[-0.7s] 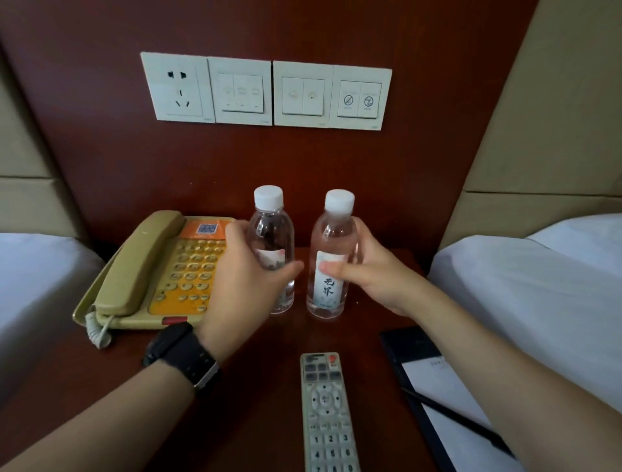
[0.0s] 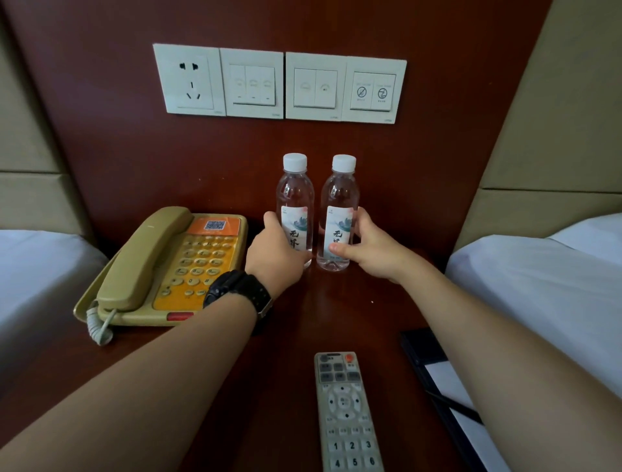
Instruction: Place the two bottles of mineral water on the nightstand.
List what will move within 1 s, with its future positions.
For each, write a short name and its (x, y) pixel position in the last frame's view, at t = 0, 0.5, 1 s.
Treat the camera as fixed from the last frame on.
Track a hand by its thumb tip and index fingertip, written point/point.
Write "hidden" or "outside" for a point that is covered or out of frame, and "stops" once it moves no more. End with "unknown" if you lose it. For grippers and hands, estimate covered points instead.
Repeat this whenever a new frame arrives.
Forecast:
left hand: (310, 251)/(285, 227) (309, 241)/(285, 222) (313, 243)/(266, 210)
right hand: (326, 247)/(334, 209) (328, 236)/(338, 203) (331, 241)/(352, 211)

